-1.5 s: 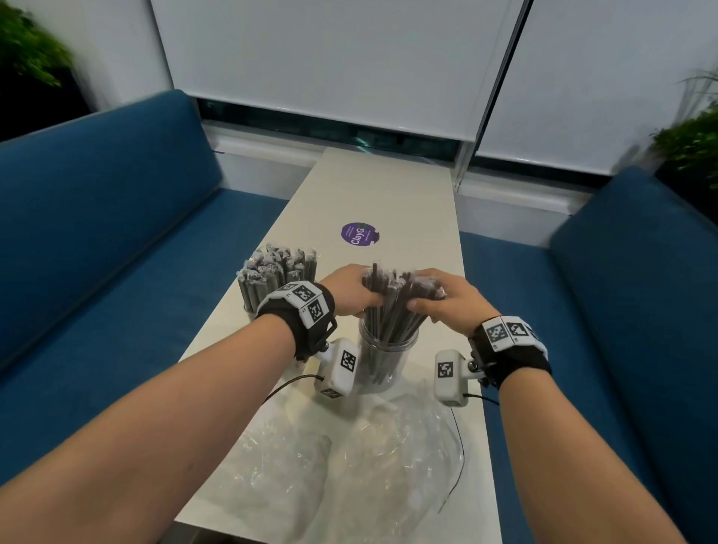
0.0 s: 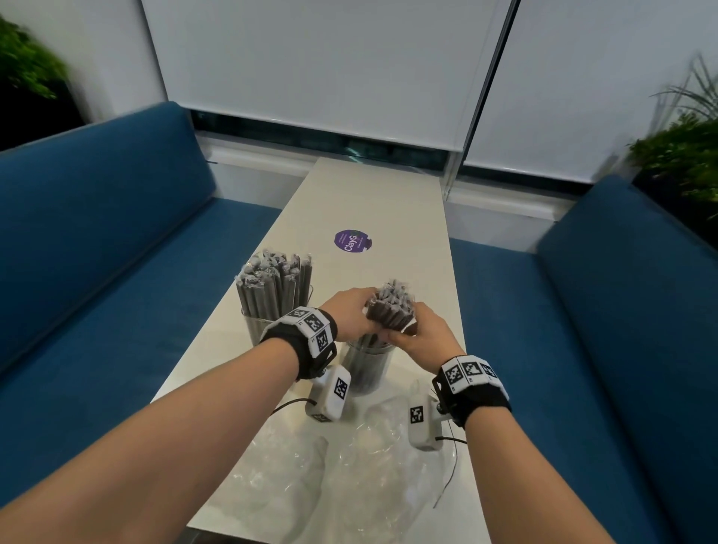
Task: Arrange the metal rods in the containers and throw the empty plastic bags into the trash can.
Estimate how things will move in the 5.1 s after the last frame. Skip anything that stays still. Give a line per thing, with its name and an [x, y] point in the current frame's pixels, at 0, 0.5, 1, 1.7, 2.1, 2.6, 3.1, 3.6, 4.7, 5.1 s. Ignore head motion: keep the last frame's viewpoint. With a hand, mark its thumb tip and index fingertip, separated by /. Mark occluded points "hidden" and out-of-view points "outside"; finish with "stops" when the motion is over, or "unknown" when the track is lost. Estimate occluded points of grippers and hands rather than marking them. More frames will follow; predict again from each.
bundle of grey metal rods: [381, 325] [353, 325] [379, 314] stops
bundle of grey metal rods: [274, 296] [274, 296] [276, 300] [279, 303] [279, 303] [279, 302] [281, 303] [279, 305] [279, 312] [279, 312]
clear crumpled plastic bags: [337, 471] [337, 471] [337, 471] [337, 471] [337, 471] [337, 471] [337, 471] [337, 471] [314, 460] [305, 478]
left hand: [383, 330]/[382, 301] [270, 254]/[284, 240] [255, 318]/[255, 245] [266, 291]/[275, 263] [266, 310]/[278, 274] [261, 303]/[270, 255] [255, 307]/[263, 267] [255, 321]/[267, 267] [232, 470]/[241, 382] [248, 474]/[274, 413]
right hand: [381, 332]/[393, 308] [342, 315]/[334, 293] [260, 319]/[326, 258] [276, 303]/[292, 271] [267, 321]/[289, 265] [268, 300]/[300, 262] [287, 306]/[295, 283] [285, 318]/[294, 272] [354, 512]/[394, 453] [353, 490]/[371, 457]

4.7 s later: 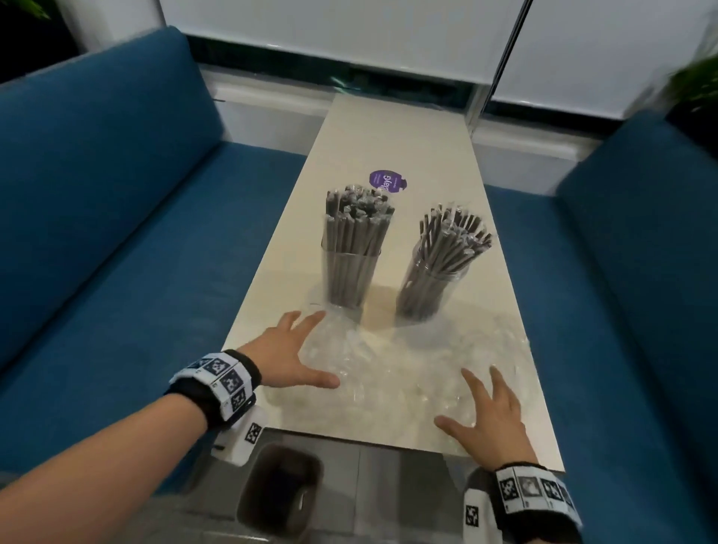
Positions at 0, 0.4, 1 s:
clear crumpled plastic bags: [398, 376] [405, 392] [349, 446]
left hand: [337, 382]/[322, 311] [349, 386]/[364, 335] [336, 418]/[317, 381]
right hand: [438, 416]/[466, 369] [448, 395]/[461, 368] [428, 543]/[410, 454]

